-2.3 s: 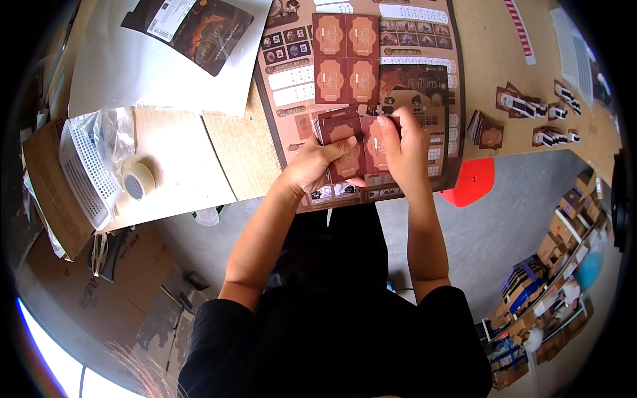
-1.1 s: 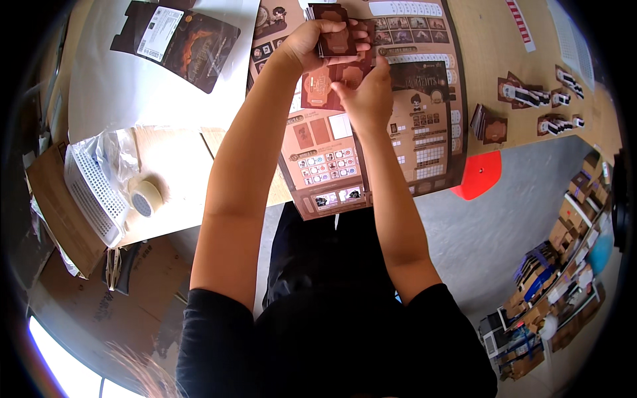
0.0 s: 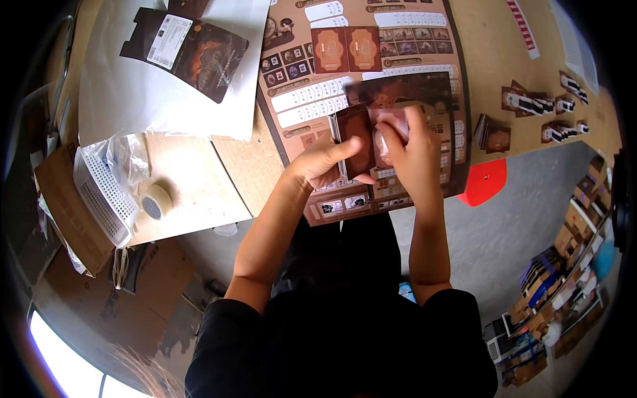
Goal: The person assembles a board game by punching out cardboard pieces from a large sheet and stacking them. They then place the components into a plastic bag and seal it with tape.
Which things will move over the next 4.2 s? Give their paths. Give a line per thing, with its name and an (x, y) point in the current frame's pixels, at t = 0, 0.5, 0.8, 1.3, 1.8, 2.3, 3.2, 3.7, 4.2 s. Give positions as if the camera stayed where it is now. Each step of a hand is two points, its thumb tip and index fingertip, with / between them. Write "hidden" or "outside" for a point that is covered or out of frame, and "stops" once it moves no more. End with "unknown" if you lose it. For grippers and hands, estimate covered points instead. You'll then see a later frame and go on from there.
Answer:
stack of brown cards: (350, 141) (341, 143) (337, 141) (283, 124) (334, 157) (296, 119) (326, 164) (311, 172) (357, 168)
joined pair of brown cards: (346, 49) (346, 49) (346, 49) (346, 49) (346, 49) (341, 49) (372, 163) hidden hidden
left hand: (358, 134)/(372, 121) (357, 140)/(365, 128) (356, 142)/(360, 126) (300, 126)/(319, 110) (351, 165)/(357, 145) (307, 116)/(316, 98) (332, 176)/(356, 153) (321, 180)/(337, 156) (350, 177)/(335, 112)
right hand: (381, 125)/(395, 120) (397, 131)/(400, 136) (399, 135)/(404, 139) (458, 133)/(454, 139) (346, 139)/(369, 109) (335, 54)/(369, 23) (393, 168)/(381, 115) (460, 185)/(455, 131) (359, 168)/(382, 130)

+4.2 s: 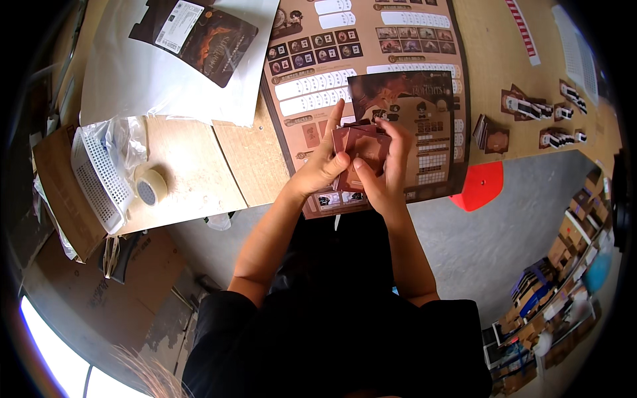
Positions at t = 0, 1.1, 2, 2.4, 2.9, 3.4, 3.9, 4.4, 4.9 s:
stack of brown cards: (358, 156) (361, 133) (395, 142) (520, 142) (514, 136) (514, 143) (506, 145) (515, 160) (515, 160)
left hand: (352, 162)/(339, 102) (350, 132)/(352, 119) (380, 158)/(362, 118) (463, 172)/(452, 133) (481, 147)/(487, 121) (471, 141)/(487, 116) (412, 169)/(404, 148) (307, 197)/(300, 199) (304, 198)/(304, 194)
right hand: (360, 157)/(384, 120) (366, 122)/(361, 127) (372, 119)/(377, 132) (492, 124)/(501, 129) (478, 127)/(489, 110) (489, 146)/(493, 115) (490, 154)/(494, 114) (460, 182)/(474, 172) (452, 169)/(452, 162)

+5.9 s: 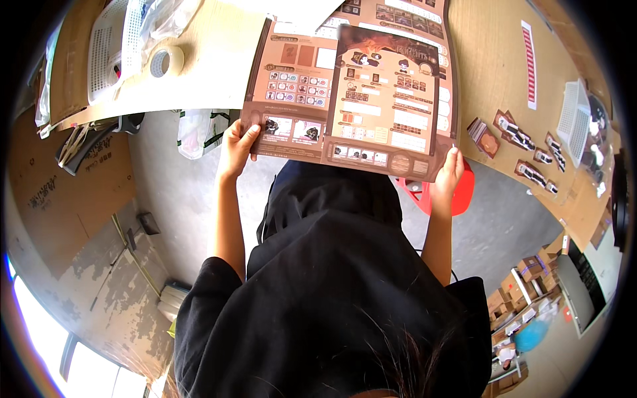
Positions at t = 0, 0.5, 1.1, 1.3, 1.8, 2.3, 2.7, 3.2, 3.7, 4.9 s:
left hand: (258, 125)/(259, 129) (239, 128)/(245, 124) (256, 139)/(259, 121) (255, 140)/(260, 125) (234, 125)/(254, 118) (252, 142)/(259, 133) (258, 125)/(272, 118) (256, 122)/(265, 119) (265, 124)/(269, 124) (329, 117)/(319, 80)
right hand: (452, 149)/(443, 142) (458, 151)/(450, 146) (436, 145)/(435, 135) (439, 146)/(434, 136) (436, 149)/(431, 139) (431, 158)/(426, 149) (423, 164)/(419, 157) (423, 158)/(421, 154) (429, 154)/(426, 150) (379, 113)/(364, 96)

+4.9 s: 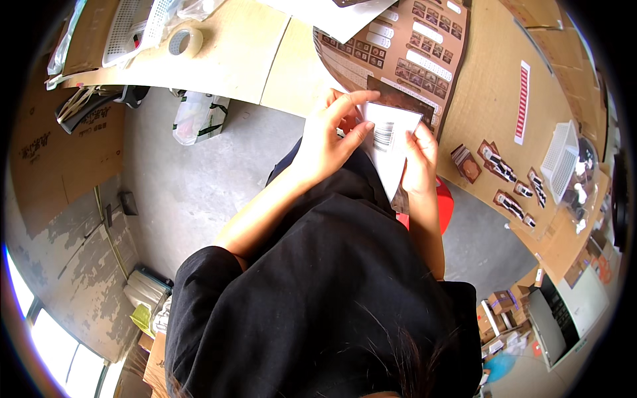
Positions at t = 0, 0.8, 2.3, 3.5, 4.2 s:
large brown game sheet in plastic sleeve: (390, 85) (390, 82) (386, 78) (382, 85) (374, 82)
left hand: (366, 126)/(368, 96) (366, 124)/(354, 117) (361, 118)/(361, 117) (359, 135)/(361, 130) (349, 121)/(352, 119)
right hand: (405, 130)/(394, 116) (395, 131)/(386, 121) (387, 123)/(385, 115) (377, 133)/(374, 128) (375, 139)/(372, 135)

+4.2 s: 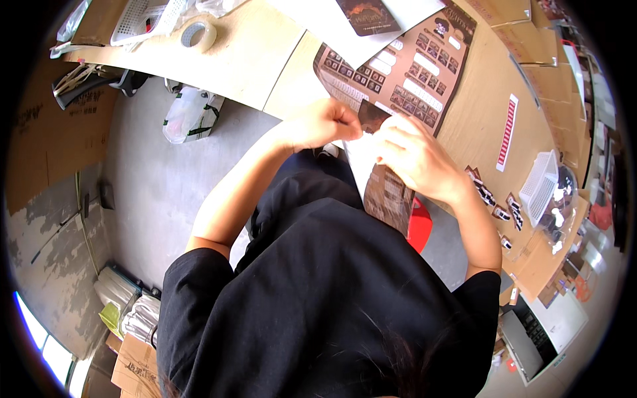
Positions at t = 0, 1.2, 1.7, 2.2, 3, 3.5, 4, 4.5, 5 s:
large brown game sheet in plastic sleeve: (386, 104) (383, 107) (401, 113) (397, 105) (384, 93) (372, 108) (372, 118) (403, 106) (382, 74)
left hand: (357, 137)/(359, 136) (353, 125)/(353, 121) (341, 126)/(341, 123) (330, 113)/(328, 104) (328, 132)/(313, 88) (326, 128)/(322, 90) (325, 122)/(312, 97) (331, 54)/(313, 53) (322, 66)/(294, 62)
right hand: (383, 156)/(381, 152) (362, 167)/(363, 164) (345, 171)/(350, 171) (348, 165)/(346, 163) (338, 155)/(329, 151) (337, 151)/(336, 148) (345, 146)/(337, 143) (365, 126)/(389, 117) (365, 76)/(371, 75)

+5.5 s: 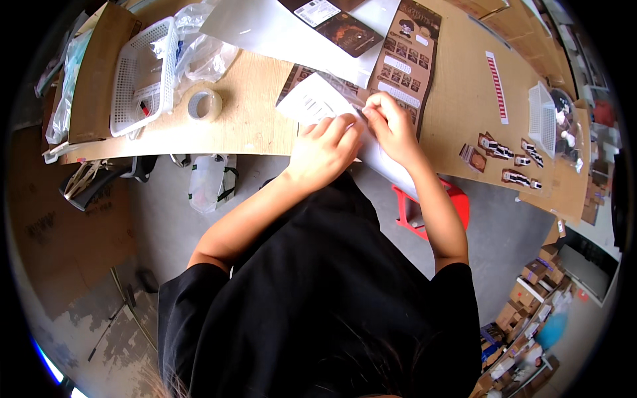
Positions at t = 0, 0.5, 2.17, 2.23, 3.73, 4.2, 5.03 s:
large brown game sheet in plastic sleeve: (373, 104) (372, 110) (395, 122) (394, 121) (379, 113) (378, 111) (372, 113)
left hand: (352, 140)/(353, 116) (362, 159)/(369, 144) (388, 138)/(388, 132) (389, 139)/(390, 133) (373, 156)/(373, 155) (365, 175)/(365, 174) (358, 186)/(357, 182)
right hand: (366, 112)/(370, 110) (370, 120)/(370, 117) (394, 134)/(396, 130) (396, 133)/(397, 130) (384, 140)/(389, 142) (401, 112)/(401, 118) (402, 166)/(407, 162)

